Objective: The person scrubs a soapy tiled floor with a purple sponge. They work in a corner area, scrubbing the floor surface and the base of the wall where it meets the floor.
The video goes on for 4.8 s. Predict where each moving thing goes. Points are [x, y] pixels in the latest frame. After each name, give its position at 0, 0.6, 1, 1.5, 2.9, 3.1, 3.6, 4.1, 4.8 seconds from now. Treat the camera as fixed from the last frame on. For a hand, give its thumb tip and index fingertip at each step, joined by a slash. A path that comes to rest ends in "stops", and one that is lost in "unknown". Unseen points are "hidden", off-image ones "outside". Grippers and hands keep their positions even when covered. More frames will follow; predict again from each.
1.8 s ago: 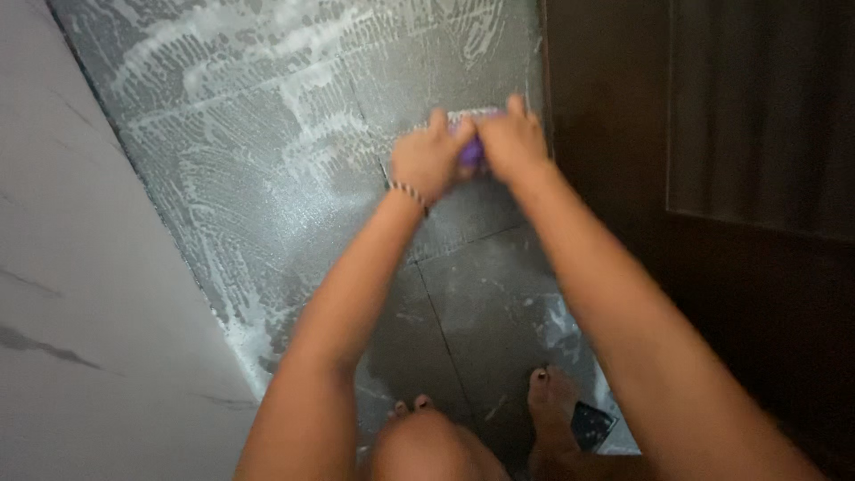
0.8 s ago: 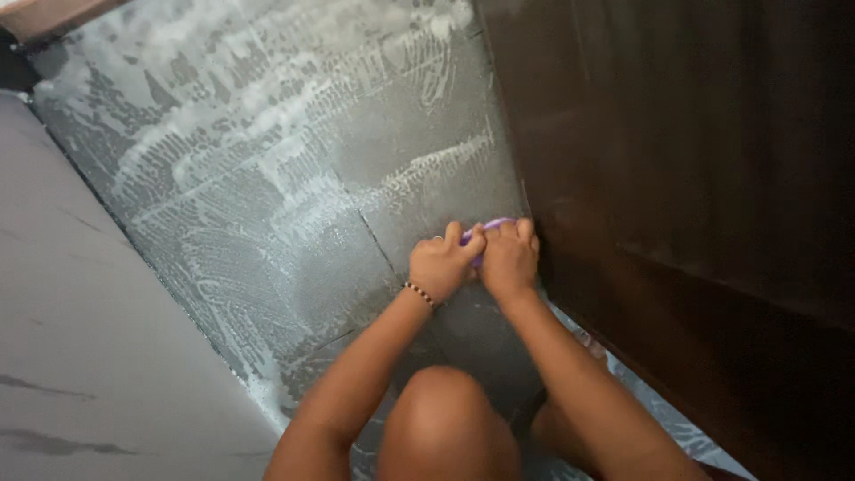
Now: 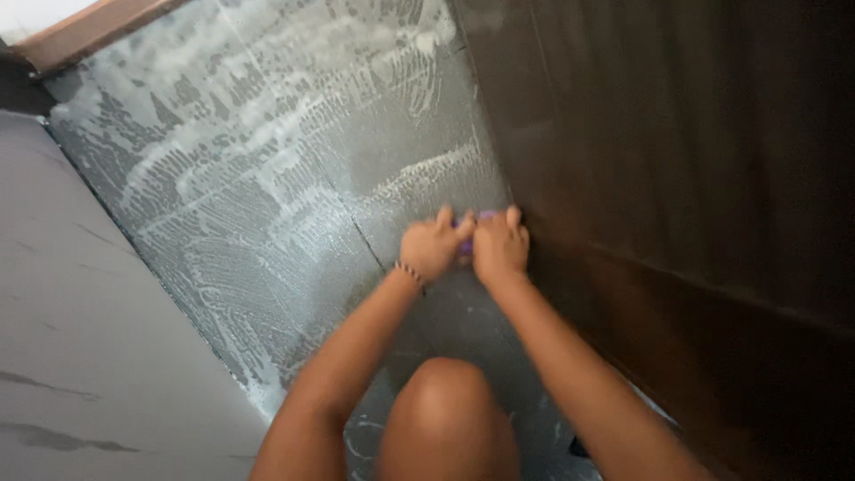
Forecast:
purple scrub brush: [468, 234] [417, 231] [380, 170] [380, 219] [402, 240] [381, 179] [409, 223] [398, 145] [418, 126]
left hand: [462, 259]/[478, 224] [423, 254]/[418, 211] [396, 191]/[382, 146] [390, 245]/[380, 203] [404, 276]/[399, 231] [391, 209]/[381, 160] [419, 252]/[407, 211] [404, 152]/[391, 128] [420, 114]/[413, 110]
right hand: [480, 228]/[483, 235] [430, 227]/[433, 227] [382, 198]/[386, 162] [400, 224]/[395, 213] [411, 247]/[412, 247] [380, 172]/[387, 183] [421, 221]/[418, 223] [404, 163]/[395, 140] [418, 155]/[421, 129]

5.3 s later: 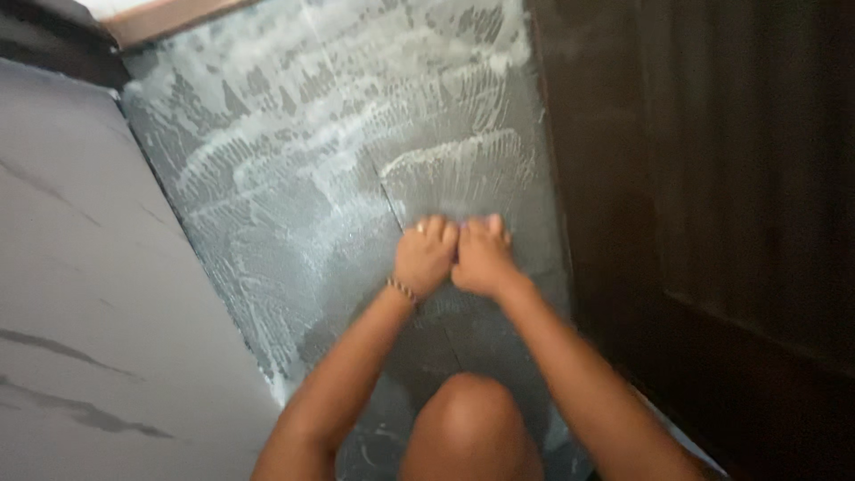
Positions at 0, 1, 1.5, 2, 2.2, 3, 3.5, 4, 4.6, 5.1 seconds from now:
purple scrub brush: [457, 243] [425, 267] [409, 279] [419, 269] [423, 265] [439, 249] hidden hidden hidden hidden
left hand: [455, 241]/[452, 241] [406, 195]/[403, 191] [408, 280]/[405, 275] [388, 191]/[384, 188] [413, 264]/[411, 262] [435, 250]/[433, 246] [431, 150]/[428, 150] [452, 175]/[448, 171] [440, 237]/[439, 234] [408, 209]/[405, 206]
right hand: [456, 268]/[465, 250] [413, 214]/[417, 198] [423, 305]/[420, 281] [401, 217]/[398, 194] [430, 286]/[427, 263] [453, 276]/[450, 252] [443, 175]/[440, 160] [462, 196]/[461, 180] [454, 261]/[454, 243] [425, 224]/[421, 209]

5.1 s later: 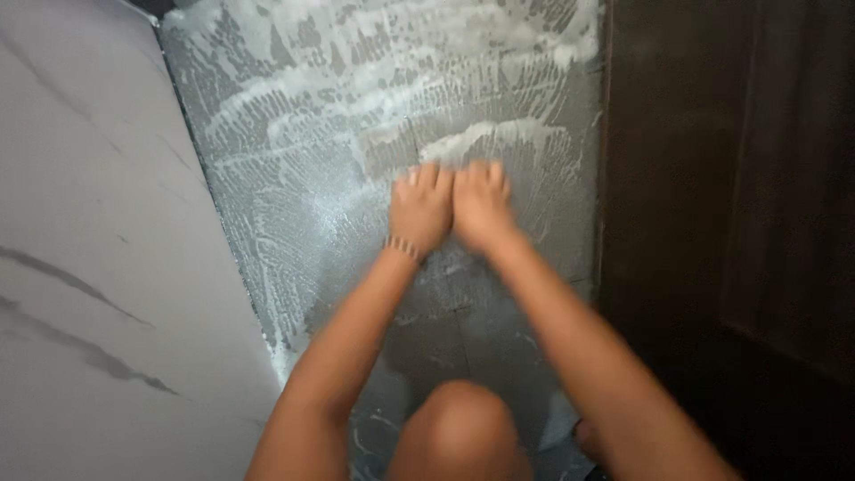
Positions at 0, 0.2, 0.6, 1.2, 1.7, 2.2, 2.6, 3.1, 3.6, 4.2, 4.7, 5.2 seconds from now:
purple scrub brush: hidden hidden hidden hidden [402, 257] [375, 189] [380, 263] [370, 224] [371, 171] [402, 218] [428, 224] [436, 224]
left hand: [452, 190]/[450, 187] [434, 231]/[432, 228] [417, 139]/[416, 134] [395, 165]/[396, 154] [400, 257]/[400, 246] [380, 186]/[375, 165] [382, 260]/[379, 250] [369, 219]/[364, 206] [376, 158]/[368, 150] [399, 212]/[395, 206] [429, 220]/[423, 212] [436, 227]/[430, 221]
right hand: [464, 209]/[463, 193] [448, 258]/[446, 237] [429, 169]/[426, 146] [409, 193]/[402, 162] [420, 289]/[414, 264] [393, 210]/[383, 184] [392, 287]/[390, 266] [394, 252]/[381, 224] [391, 201]/[379, 166] [419, 242]/[409, 218] [445, 258]/[436, 223] [447, 271]/[440, 229]

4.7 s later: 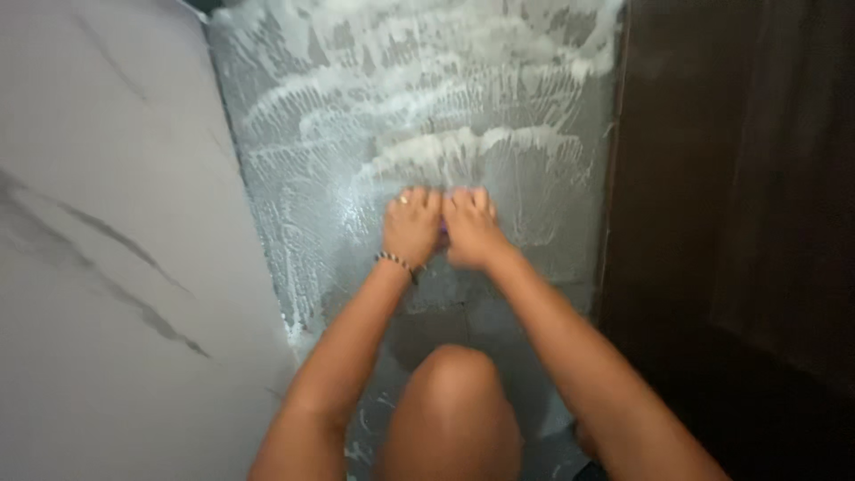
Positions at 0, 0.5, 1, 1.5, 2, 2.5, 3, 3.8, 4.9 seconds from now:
purple scrub brush: [442, 220] [450, 220] [450, 221] hidden hidden hidden hidden [347, 188] [334, 204]
left hand: [444, 216]/[439, 209] [450, 223]/[445, 217] [450, 218]/[446, 220] [446, 189]/[443, 185] [441, 227]/[437, 225] [436, 182]/[435, 174] [392, 183]/[390, 174] [352, 183]/[345, 168] [336, 199]/[331, 196]
right hand: [456, 253]/[450, 220] [457, 265]/[453, 226] [457, 268]/[454, 227] [451, 227]/[453, 191] [453, 258]/[452, 227] [443, 224]/[445, 176] [400, 218]/[400, 188] [365, 216]/[357, 182] [354, 241]/[342, 201]

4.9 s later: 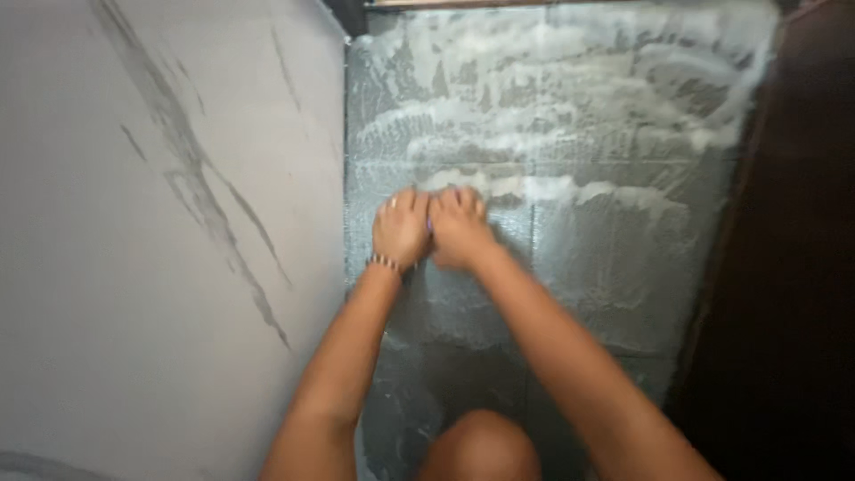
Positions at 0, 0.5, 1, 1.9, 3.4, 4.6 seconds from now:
purple scrub brush: [429, 220] [491, 197] [525, 276] [567, 280] [649, 287] hidden
left hand: [432, 216]/[428, 212] [495, 186]/[492, 180] [525, 287]/[518, 275] [570, 275]/[569, 265] [639, 290]/[643, 276] [665, 280]/[668, 270]
right hand: [440, 260]/[437, 219] [499, 221]/[497, 191] [530, 318]/[528, 288] [569, 296]/[573, 281] [643, 283]/[645, 282] [670, 260]/[670, 265]

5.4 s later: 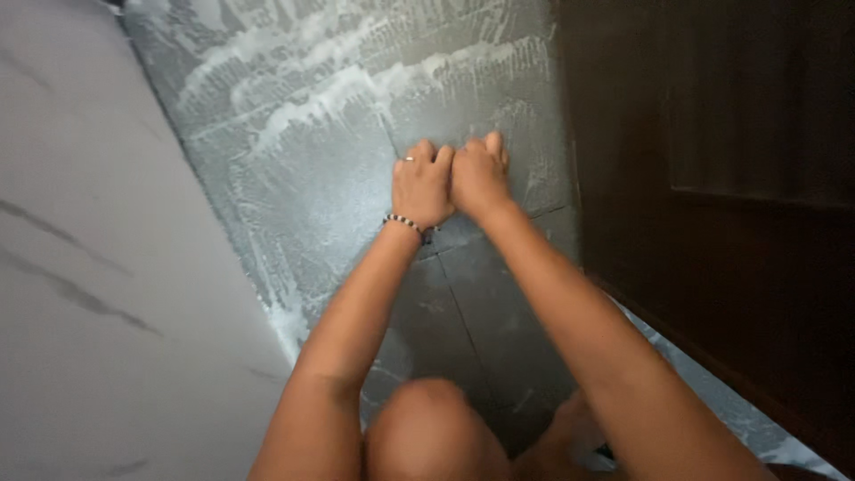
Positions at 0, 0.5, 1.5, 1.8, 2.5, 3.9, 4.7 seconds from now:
purple scrub brush: hidden [444, 229] [420, 214] [406, 226] [367, 226] [337, 264] [301, 254]
left hand: [455, 189]/[454, 160] [451, 247]/[440, 229] [429, 229]/[411, 205] [408, 238]/[399, 212] [380, 236]/[361, 211] [358, 279]/[332, 256] [322, 263]/[297, 250]
right hand: [452, 163]/[456, 160] [453, 253]/[450, 228] [429, 226]/[432, 211] [423, 231]/[418, 223] [379, 225]/[377, 220] [346, 270]/[342, 260] [309, 256]/[302, 246]

